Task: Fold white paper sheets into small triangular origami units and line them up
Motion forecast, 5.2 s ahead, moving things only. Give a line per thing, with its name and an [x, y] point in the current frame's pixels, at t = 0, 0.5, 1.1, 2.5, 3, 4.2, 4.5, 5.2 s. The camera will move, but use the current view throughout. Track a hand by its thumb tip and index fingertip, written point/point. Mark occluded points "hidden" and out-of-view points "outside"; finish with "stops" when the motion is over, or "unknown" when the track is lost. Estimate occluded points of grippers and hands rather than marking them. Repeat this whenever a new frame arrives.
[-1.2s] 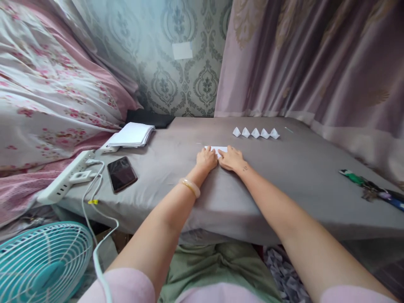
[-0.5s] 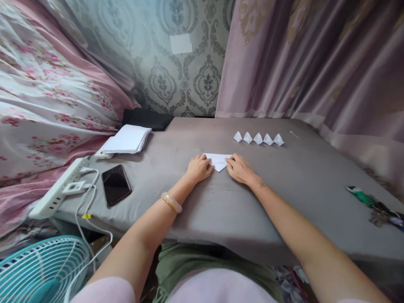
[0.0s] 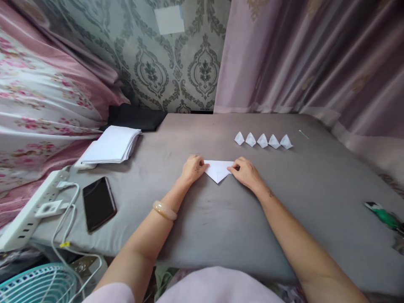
left hand: [207, 164]/[205, 165] [206, 166]/[204, 166] [211, 164]/[208, 164] [205, 166]/[199, 169] [203, 165]/[196, 170] [202, 167]/[199, 169] [201, 167]/[206, 160] [213, 173]/[216, 170]
right hand: [230, 167]/[232, 171] [231, 168]/[231, 153] [235, 167]/[233, 167] [234, 168]/[235, 172] stops

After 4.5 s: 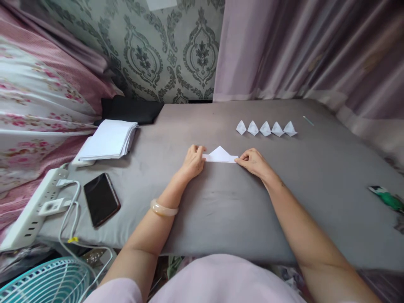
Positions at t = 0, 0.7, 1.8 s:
left hand: [202, 159]/[207, 152] [215, 165]/[218, 161] [202, 171]/[209, 159]

